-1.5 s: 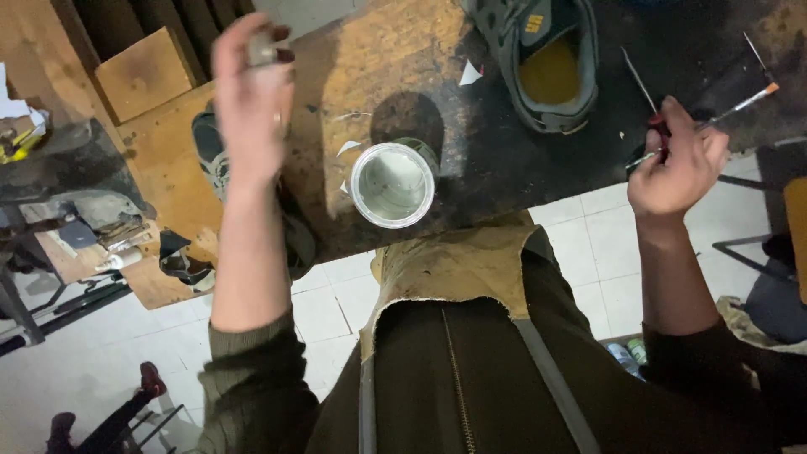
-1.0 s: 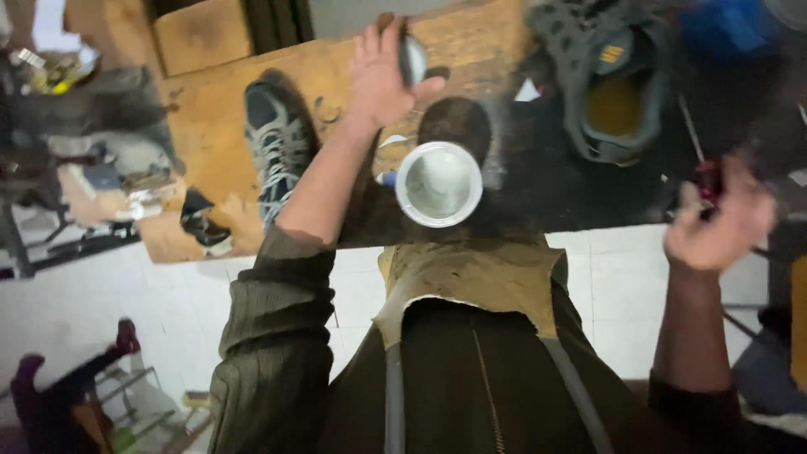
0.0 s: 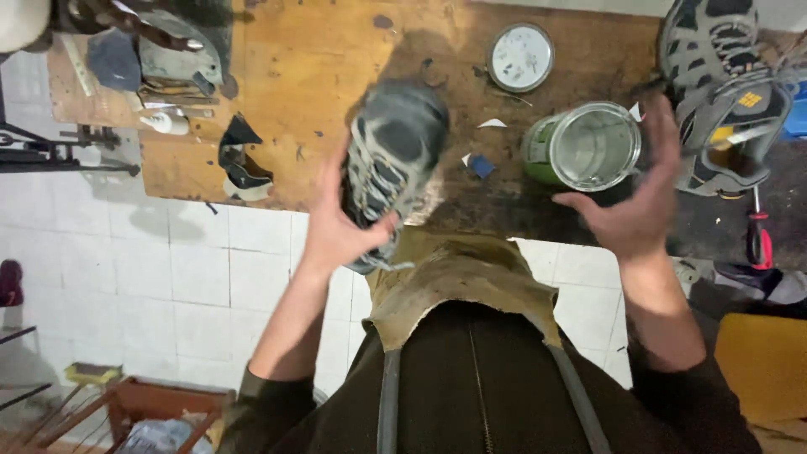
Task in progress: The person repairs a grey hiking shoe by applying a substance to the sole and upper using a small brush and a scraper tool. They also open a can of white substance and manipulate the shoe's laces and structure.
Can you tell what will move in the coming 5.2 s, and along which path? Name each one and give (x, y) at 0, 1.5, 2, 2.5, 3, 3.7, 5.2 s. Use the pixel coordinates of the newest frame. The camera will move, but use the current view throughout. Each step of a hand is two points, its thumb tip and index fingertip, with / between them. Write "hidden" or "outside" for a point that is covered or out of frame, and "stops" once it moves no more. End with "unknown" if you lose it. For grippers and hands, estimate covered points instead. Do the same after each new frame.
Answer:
grey hiking shoe with loose sole: (388, 170) (369, 272) (368, 315) (358, 313) (347, 297) (376, 242) (355, 240)
green-labelled metal can: (583, 148) (549, 153) stops
small paintbrush: (656, 86) (470, 208) (457, 293) (417, 312) (415, 243) (441, 277) (361, 174)
left hand: (403, 219)/(349, 134) (375, 223)/(373, 221) (330, 303)/(332, 296) (320, 360)/(338, 320) (342, 315)/(356, 268) (318, 238)/(330, 237) (274, 205)/(282, 219)
right hand: (554, 200)/(668, 112) (436, 216)/(443, 196) (418, 297)/(428, 282) (372, 360)/(379, 334) (354, 298)/(383, 268) (406, 306)/(391, 295) (336, 214)/(327, 207)

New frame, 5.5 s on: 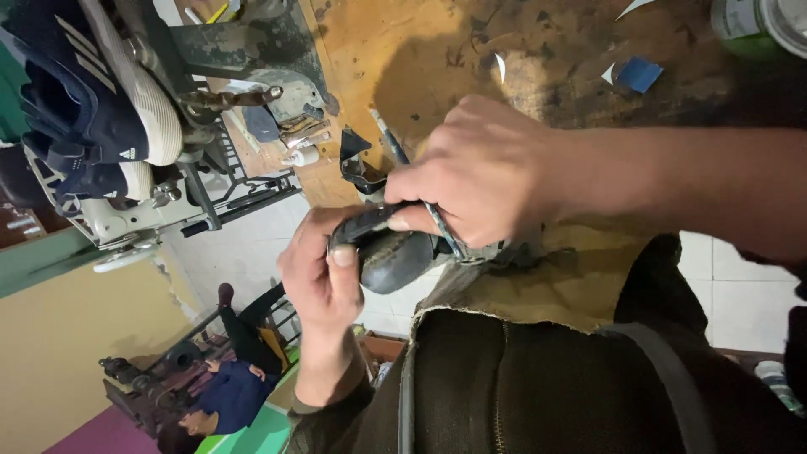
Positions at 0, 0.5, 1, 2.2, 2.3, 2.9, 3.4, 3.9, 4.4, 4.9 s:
grey hiking shoe with loose sole: (410, 248) (404, 255) (404, 251) (442, 266) (444, 268) (429, 278) (416, 277) (407, 285) (418, 288) (418, 288)
small paintbrush: (416, 183) (415, 205) (421, 193) (462, 158) (457, 152) (469, 185) (458, 187) (446, 203) (444, 202) (460, 201)
left hand: (344, 249)/(363, 221) (424, 287)/(395, 260) (457, 282)/(415, 262) (395, 226)/(409, 214) (407, 242)/(414, 215) (410, 280)/(410, 240) (383, 255)/(391, 246) (393, 259)/(398, 239) (393, 273)/(394, 248) (413, 290)/(411, 241)
right hand: (395, 218)/(415, 211) (391, 231)/(416, 225) (404, 221)/(407, 216) (445, 236)/(448, 200) (447, 235)/(455, 210) (457, 240)/(431, 226) (442, 241)/(419, 225) (425, 255)/(418, 234) (425, 251)/(429, 244) (433, 268)/(436, 231)

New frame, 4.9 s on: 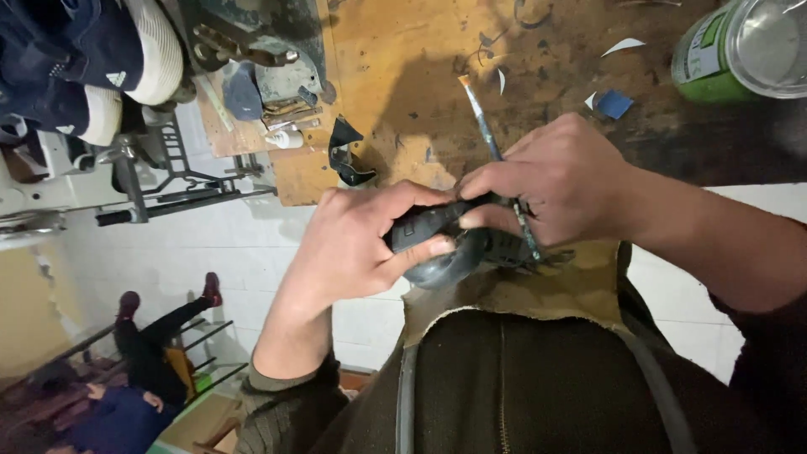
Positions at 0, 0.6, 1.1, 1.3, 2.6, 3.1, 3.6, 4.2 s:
grey hiking shoe with loose sole: (448, 246) (452, 256) (460, 226) (461, 221) (484, 216) (457, 211) (459, 209) (462, 205)
small paintbrush: (499, 164) (573, 163) (558, 308) (526, 299) (541, 283) (507, 287) (524, 270) (518, 264)
left hand: (448, 243)/(444, 201) (445, 233)/(463, 221) (547, 171)/(483, 168) (556, 151)/(497, 153) (502, 185)/(483, 165) (494, 150)/(433, 147) (483, 155)/(421, 144) (478, 151)/(422, 142)
right hand: (468, 224)/(466, 196) (537, 233)/(519, 193) (520, 288)/(531, 229) (493, 247)/(496, 207) (514, 224)/(508, 193) (485, 225)/(474, 196) (497, 224)/(476, 209) (495, 215)/(469, 221)

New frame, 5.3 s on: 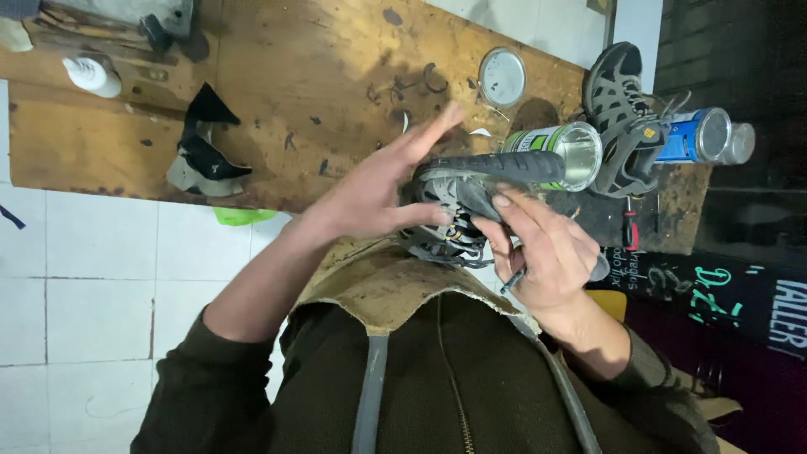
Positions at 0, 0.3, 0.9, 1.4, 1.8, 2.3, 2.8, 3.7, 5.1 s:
grey hiking shoe with loose sole: (469, 202) (486, 196) (496, 173) (470, 171) (407, 170) (432, 172) (482, 152) (503, 230) (510, 252)
small paintbrush: (530, 262) (566, 252) (525, 268) (515, 276) (558, 250) (525, 247) (534, 161) (580, 161) hidden
left hand: (451, 216)/(454, 106) (472, 211)/(471, 150) (492, 169)/(449, 111) (442, 186)/(425, 111) (387, 151)/(384, 88) (450, 166)/(434, 89) (472, 149)/(458, 89) (535, 201)/(489, 160) (548, 232)/(509, 184)
right hand: (499, 254)/(501, 202) (513, 203)/(543, 173) (515, 228)/(525, 191) (493, 247)/(477, 228) (531, 219)/(528, 202) (500, 214)/(508, 193) (518, 168)/(532, 135) (550, 160)/(569, 161) (544, 163)/(566, 126)

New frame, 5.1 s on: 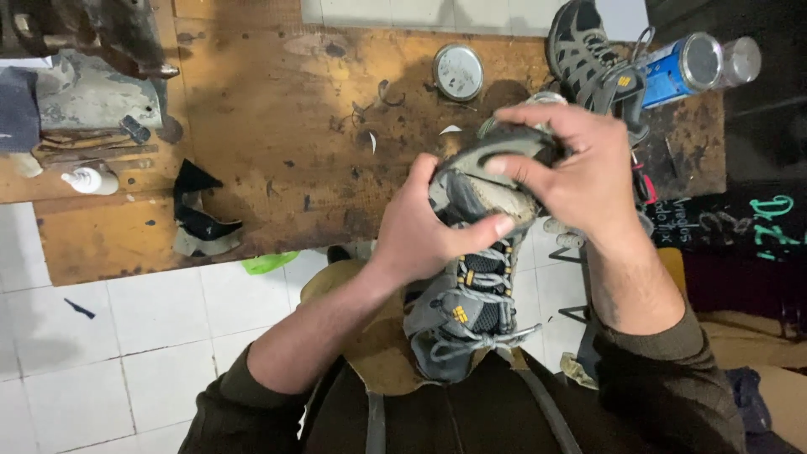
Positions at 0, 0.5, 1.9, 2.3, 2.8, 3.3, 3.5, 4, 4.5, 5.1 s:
grey hiking shoe with loose sole: (477, 252) (478, 246) (484, 249) (475, 236) (463, 178) (440, 121) (449, 112) (584, 62) stops
round metal can lid: (458, 72) (458, 72) (458, 72) (458, 72) (458, 72) (458, 72) (458, 72) (465, 75) (553, 119) (552, 130)
green-labelled metal can: (530, 111) (530, 111) (530, 111) (530, 111) (530, 111) (530, 111) (530, 111) (525, 137) (512, 146) (510, 154)
small paintbrush: hidden (576, 158) (598, 163) (624, 166) (616, 238) (561, 158) hidden hidden hidden (576, 142)
left hand: (501, 227)/(462, 186) (515, 231)/(457, 193) (524, 237)/(462, 194) (501, 228)/(462, 183) (368, 141)/(367, 134) (355, 65)/(339, 95) (359, 67)/(332, 79) (468, 112)/(486, 40) (573, 153)/(591, 80) (571, 169)/(575, 96)
right hand: (488, 158)/(498, 118) (491, 158)/(510, 131) (504, 166)/(525, 142) (548, 150)/(555, 122) (618, 189)/(604, 217) (553, 158)/(568, 142) (557, 150)/(574, 127) (549, 168)/(569, 115) (529, 169)/(552, 115) (524, 173)/(551, 117)

